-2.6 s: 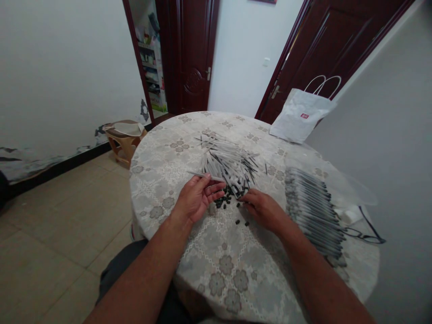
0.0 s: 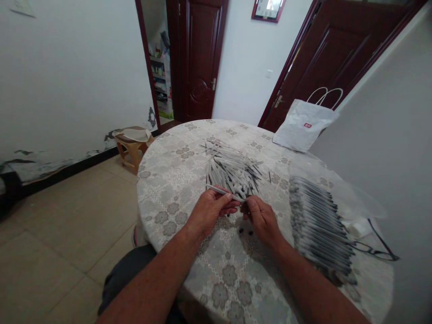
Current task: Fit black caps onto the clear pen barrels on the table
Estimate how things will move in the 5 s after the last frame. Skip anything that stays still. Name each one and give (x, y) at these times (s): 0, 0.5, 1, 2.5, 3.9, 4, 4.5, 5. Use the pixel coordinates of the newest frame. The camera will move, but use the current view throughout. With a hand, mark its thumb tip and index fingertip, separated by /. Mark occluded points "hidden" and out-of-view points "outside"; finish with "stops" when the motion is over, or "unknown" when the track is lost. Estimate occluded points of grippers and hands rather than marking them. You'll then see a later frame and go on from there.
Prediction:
clear pen barrel: (225, 193) (225, 193) (225, 194) (264, 187) (234, 193) stops
left hand: (233, 195)/(229, 194) (233, 194)/(229, 194) (234, 195)/(229, 194) (234, 196)/(235, 197) (215, 177)/(212, 177) (214, 176)/(211, 177) (218, 178)/(215, 178) (222, 179)/(219, 177)
right hand: (248, 202)/(243, 210) (248, 203)/(245, 205) (245, 205)/(244, 203) (267, 192)/(264, 189) (248, 206)/(244, 203) (248, 206)/(244, 203) (246, 207)/(242, 202) (245, 201)/(245, 205)

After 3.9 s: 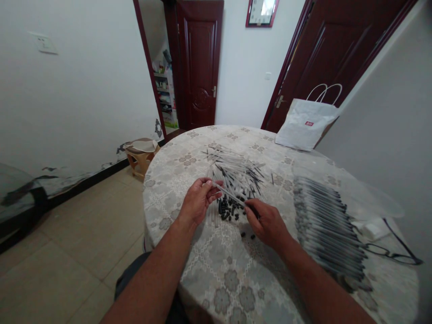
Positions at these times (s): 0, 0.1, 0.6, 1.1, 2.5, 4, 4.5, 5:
clear pen barrel: (233, 197) (233, 197) (232, 198) (232, 195) (319, 186) hidden hidden hidden
clear pen barrel: hidden hidden hidden hidden hidden (227, 203) (219, 193) (209, 188)
left hand: (213, 182)/(211, 183) (213, 182)/(210, 182) (216, 183)/(214, 183) (220, 183)/(218, 182) (220, 185)/(217, 186) (213, 185)/(212, 185) (218, 185)/(218, 189) (213, 185)/(208, 184)
right hand: (247, 209)/(244, 207) (247, 209)/(244, 207) (246, 210)/(242, 206) (244, 204)/(245, 209) (321, 188)/(316, 187) (243, 219)/(241, 219) (237, 202)/(237, 203) (240, 208)/(243, 212)

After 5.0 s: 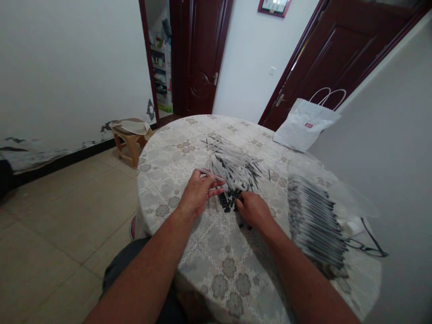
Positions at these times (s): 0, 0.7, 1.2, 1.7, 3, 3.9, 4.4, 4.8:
clear pen barrel: (212, 177) (207, 174) (207, 176) (214, 179) (209, 175) (217, 179) (220, 181) (220, 182)
small black pen cap: hidden hidden hidden hidden (243, 204) (240, 190) stops
thin black ink refill: (236, 198) (232, 194) (231, 192) (231, 188) hidden hidden hidden hidden
left hand: (217, 175)/(210, 173) (211, 170)/(207, 172) (211, 170)/(207, 171) (220, 178)/(217, 178) (216, 174)/(215, 175) (228, 183)/(224, 181) (232, 186)/(227, 183) (233, 187)/(228, 185)
right hand: (238, 200)/(240, 204) (239, 202)/(239, 203) (240, 202)/(241, 204) (242, 196)/(239, 195) (245, 205)/(244, 208) (243, 193)/(244, 190) (241, 195)/(242, 193) (240, 195)/(241, 193)

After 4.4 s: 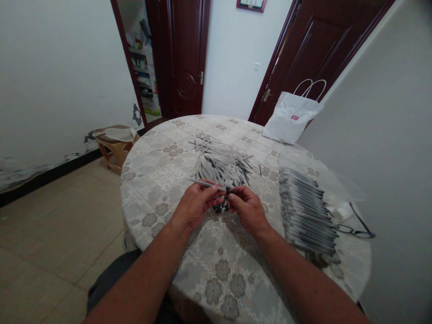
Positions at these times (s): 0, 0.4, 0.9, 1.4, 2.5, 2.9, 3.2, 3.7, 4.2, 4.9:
clear pen barrel: (207, 184) (207, 184) (209, 185) (209, 185) (212, 187) (212, 188) (212, 188) (212, 188) (213, 188) (221, 185)
left hand: (219, 187)/(215, 185) (221, 188)/(216, 186) (223, 189)/(218, 188) (220, 188)/(216, 186) (224, 190)/(219, 190) (225, 191)/(220, 190) (225, 192)/(220, 191) (225, 192)/(222, 192) (226, 193)/(222, 193) (231, 188)/(226, 188)
right hand: (229, 195)/(231, 193) (229, 195)/(231, 193) (229, 198)/(229, 194) (232, 193)/(234, 191) (230, 194)/(230, 197) (232, 196)/(232, 196) (235, 195)/(232, 201) (232, 199)/(231, 197) (230, 199)/(229, 208) (238, 193)/(238, 207)

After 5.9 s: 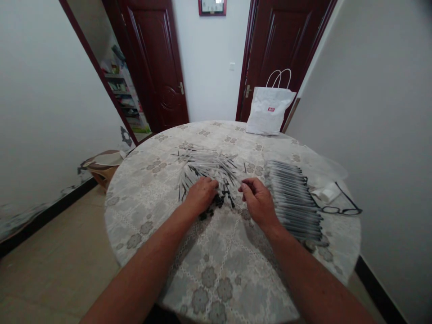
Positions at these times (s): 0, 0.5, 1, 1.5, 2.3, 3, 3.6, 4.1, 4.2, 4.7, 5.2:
clear pen barrel: (235, 184) (212, 196) (208, 197) (206, 198) (203, 203) (232, 205) (287, 171) hidden hidden hidden hidden
clear pen barrel: hidden hidden hidden hidden hidden hidden hidden hidden hidden (189, 207) (197, 197)
clear pen cap: hidden (183, 192) (182, 196) (187, 197) (189, 195) (217, 203) hidden hidden hidden hidden hidden
left hand: (215, 191)/(217, 190) (181, 192)/(188, 188) (183, 196)/(187, 193) (186, 195)/(191, 192) (187, 189)/(191, 188) (201, 199)/(203, 197) (189, 189)/(190, 189) (176, 186)/(178, 187) (173, 186)/(175, 187) (167, 186)/(170, 186) (180, 189)/(185, 188)
right hand: (243, 185)/(242, 184) (233, 198)/(231, 196) (232, 198)/(231, 196) (227, 202)/(227, 199) (217, 212)/(215, 211) (243, 206)/(242, 207) (294, 174)/(291, 174) (226, 205)/(225, 203) (212, 215)/(210, 211) (201, 222)/(198, 221) (211, 209)/(211, 208)

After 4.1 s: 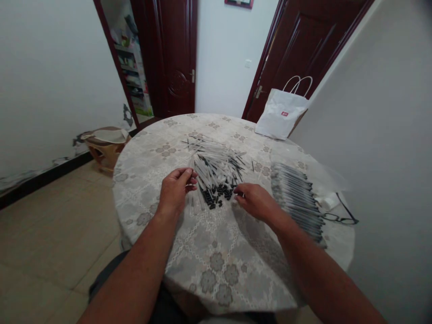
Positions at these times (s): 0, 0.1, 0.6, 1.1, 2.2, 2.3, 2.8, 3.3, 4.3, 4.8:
clear pen barrel: hidden hidden (199, 194) (213, 184) (193, 177) stops
thin black ink refill: hidden hidden hidden hidden hidden hidden (243, 186) (242, 184) (221, 190) (221, 191)
right hand: (237, 196)/(234, 195) (222, 204)/(220, 200) (209, 210)/(206, 208) (226, 198)/(225, 196) (241, 201)/(244, 204) (244, 200)/(246, 203) (246, 191)/(248, 194) (246, 190)/(246, 192) (234, 200)/(228, 198) (235, 200)/(229, 198)

